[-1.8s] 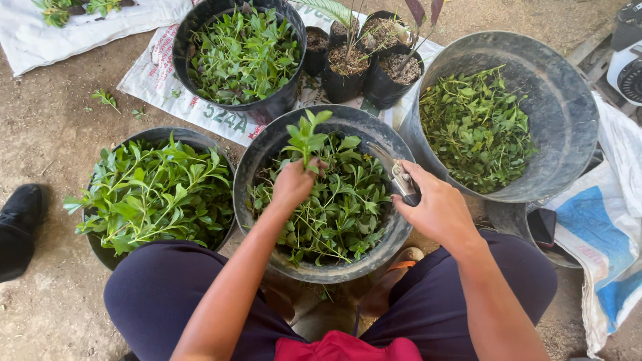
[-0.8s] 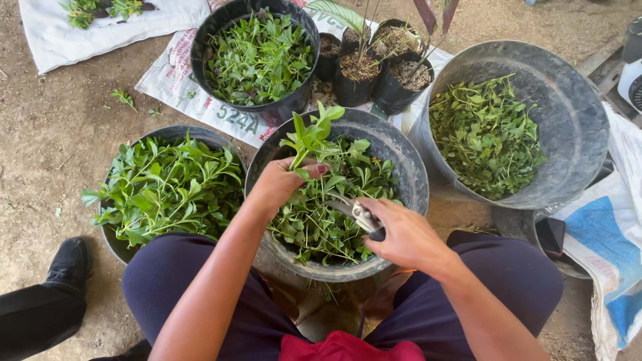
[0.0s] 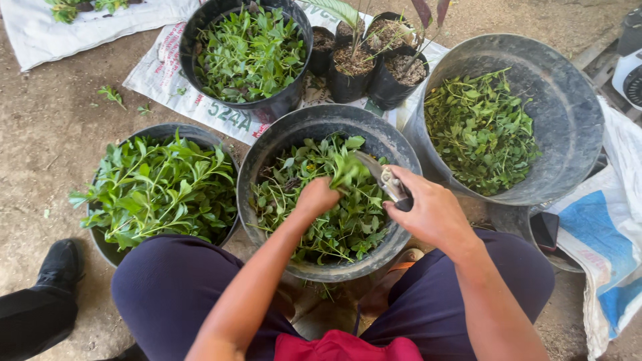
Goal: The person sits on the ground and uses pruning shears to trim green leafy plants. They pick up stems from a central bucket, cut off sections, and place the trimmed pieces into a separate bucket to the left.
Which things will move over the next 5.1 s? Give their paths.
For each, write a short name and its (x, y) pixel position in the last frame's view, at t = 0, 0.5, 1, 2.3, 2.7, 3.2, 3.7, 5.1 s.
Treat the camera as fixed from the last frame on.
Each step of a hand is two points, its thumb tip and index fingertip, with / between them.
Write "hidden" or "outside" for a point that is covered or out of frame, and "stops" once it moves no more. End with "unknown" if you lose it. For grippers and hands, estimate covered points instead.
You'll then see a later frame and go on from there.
pruning shears with black handles: (390, 183) (379, 195) (352, 221) (401, 186) (401, 186) (390, 191) (351, 207) (357, 208)
bunch of green leafy stems: (345, 169) (329, 152) (294, 144) (345, 175) (333, 155) (335, 144) (310, 139) (292, 138)
left hand: (344, 198)/(336, 195) (333, 178)/(328, 180) (312, 168)/(308, 170) (330, 193)/(336, 188) (326, 176)/(321, 180) (333, 167)/(324, 166) (320, 166)/(316, 171) (301, 161)/(297, 164)
right hand: (384, 206)/(388, 169) (379, 220)/(375, 180) (360, 242)/(348, 207) (399, 213)/(400, 172) (399, 214)/(400, 173) (388, 216)/(389, 172) (350, 229)/(335, 193) (363, 228)/(356, 198)

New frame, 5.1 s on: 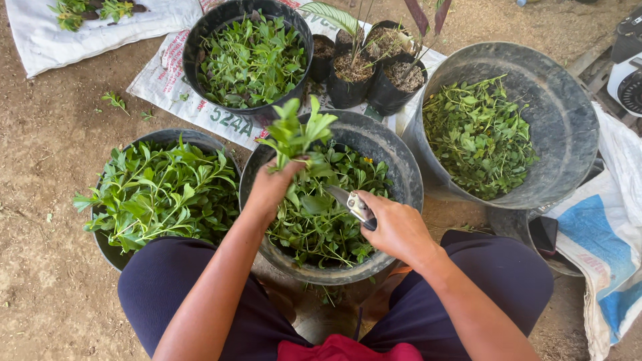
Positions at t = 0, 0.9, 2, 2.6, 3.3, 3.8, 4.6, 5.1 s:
pruning shears with black handles: (358, 208) (376, 181) (346, 222) (388, 199) (404, 188) (408, 178) (359, 207) (349, 212)
bunch of green leafy stems: (295, 139) (298, 150) (308, 153) (149, 175) hidden hidden hidden hidden
bunch of leafy stems with a yellow flower: hidden hidden hidden hidden hidden hidden (294, 140) (305, 151)
left hand: (303, 161)/(299, 165) (312, 175)/(309, 174) (319, 180)/(311, 175) (163, 206)/(121, 163) (189, 196)/(171, 170) (342, 193)/(341, 196) (308, 165)/(310, 157) (316, 170)/(321, 163)
right hand: (365, 228)/(357, 198) (365, 197)/(365, 168) (360, 236)/(344, 206) (388, 222)/(385, 186) (394, 215)/(398, 173) (396, 201)/(398, 153) (359, 228)/(354, 191) (352, 232)/(344, 197)

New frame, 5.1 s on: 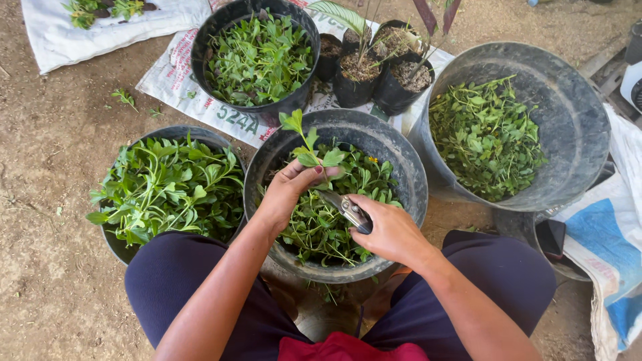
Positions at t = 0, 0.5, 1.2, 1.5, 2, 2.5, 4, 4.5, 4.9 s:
pruning shears with black handles: (352, 212) (409, 174) (404, 179) (398, 183) (368, 208) (360, 219) (364, 204) (373, 200) (364, 209)
bunch of leafy stems with a yellow flower: (310, 149) (330, 144) (370, 189) (336, 136) (293, 138) (300, 139) (323, 156) (316, 145) (289, 135)
left hand: (320, 168)/(325, 162) (335, 166)/(332, 165) (373, 199)/(366, 196) (345, 152)/(339, 148) (311, 149)/(311, 149) (315, 153)/(313, 150) (322, 175)/(320, 182) (327, 167)/(325, 168) (306, 152)/(303, 156)
right hand: (355, 231)/(348, 196) (396, 197)/(405, 158) (392, 201)/(397, 158) (389, 206)/(390, 163) (368, 229)/(362, 190) (366, 239)/(355, 207) (370, 227)/(354, 191) (369, 225)/(349, 185) (366, 234)/(359, 193)

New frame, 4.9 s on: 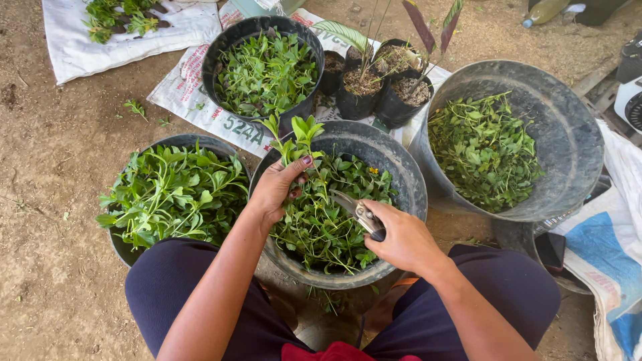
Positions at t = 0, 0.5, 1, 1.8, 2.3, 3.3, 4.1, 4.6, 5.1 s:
pruning shears with black handles: (365, 216) (397, 194) (395, 199) (387, 201) (374, 212) (363, 217) (364, 220) (352, 228) (351, 229)
bunch of leafy stems with a yellow flower: (295, 143) (290, 145) (352, 205) (325, 161) (317, 149) (290, 144) (283, 143) (287, 146) (299, 152)
left hand: (310, 159)/(307, 164) (307, 163)/(305, 164) (340, 226)/(337, 217) (325, 177)/(326, 174) (328, 172)/(327, 185) (322, 156)/(314, 158) (316, 154)/(309, 160) (322, 157)/(315, 161) (329, 163)/(321, 167)
right hand: (367, 239)/(361, 200) (393, 219)/(397, 187) (390, 220)/(393, 184) (386, 220)/(364, 189) (377, 243)/(345, 205) (361, 238)/(360, 202) (362, 242)/(359, 206) (350, 247)/(347, 211) (356, 248)/(348, 218)

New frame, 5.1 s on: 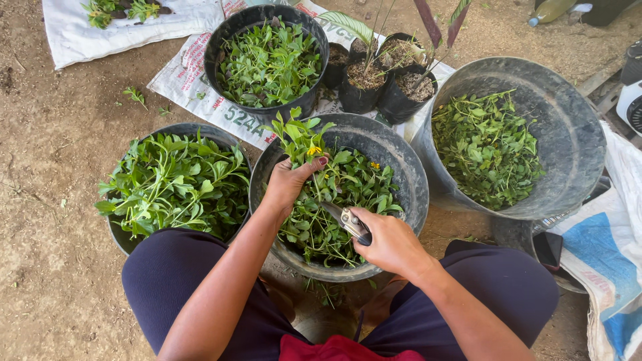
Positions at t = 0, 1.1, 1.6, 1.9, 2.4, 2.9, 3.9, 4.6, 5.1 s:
pruning shears with black handles: (352, 223) (366, 222) (413, 193) (459, 171) (458, 179) (382, 207) (374, 199) (376, 194) (354, 209)
bunch of leafy stems with a yellow flower: (302, 143) (201, 176) stops
bunch of green leafy stems: hidden hidden hidden hidden (348, 216) (331, 181) (350, 146) (306, 131) (301, 136)
left hand: (332, 156)/(324, 159) (211, 211)/(190, 186) (259, 173)/(259, 147) (353, 191)/(348, 191) (344, 214)/(339, 212) (333, 160)/(328, 170) (339, 171)/(347, 171) (315, 150)/(314, 154) (315, 151)/(313, 158)
right hand: (357, 242)/(349, 212) (368, 243)/(365, 210) (395, 210)/(393, 171) (440, 186)/(438, 149) (440, 194)/(438, 153) (376, 229)/(360, 186) (374, 223)/(350, 186) (371, 220)/(362, 175) (354, 229)/(350, 195)

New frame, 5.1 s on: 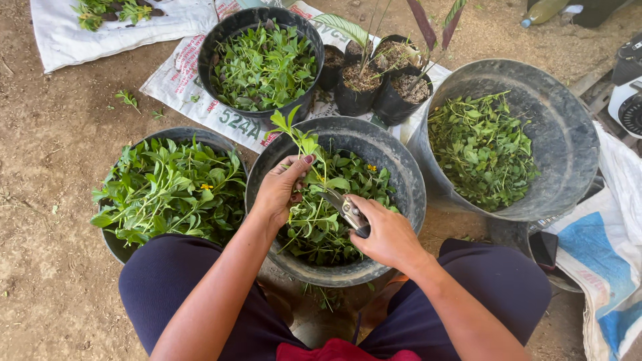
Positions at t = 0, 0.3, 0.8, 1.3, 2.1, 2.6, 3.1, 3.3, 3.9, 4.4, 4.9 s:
pruning shears with black handles: (351, 213) (367, 208) (377, 207) (378, 203) (359, 221) (344, 226) (334, 234) (333, 244) (414, 191) (439, 176) (430, 184)
bunch of green leafy stems: (297, 140) (284, 139) (324, 176) (311, 164) (305, 157) (309, 158) (315, 163) (295, 153) (320, 173) (368, 201) (352, 170)
left hand: (311, 155)/(310, 162) (297, 153)/(300, 154) (329, 200)/(321, 197) (304, 188)/(303, 178) (319, 177)/(310, 179) (323, 179)/(314, 182) (337, 183)/(327, 189) (310, 163)/(308, 170) (327, 191)/(321, 200) (373, 228)/(361, 211) (374, 190)/(351, 190)
right hand: (351, 233)/(347, 199) (372, 229)/(365, 196) (374, 228)/(375, 195) (374, 225)/(375, 189) (361, 241)/(356, 203) (347, 246)/(338, 214) (340, 247)/(318, 210) (338, 261)/(315, 225) (400, 196)/(393, 162) (422, 194)/(418, 153) (415, 203)/(412, 161)

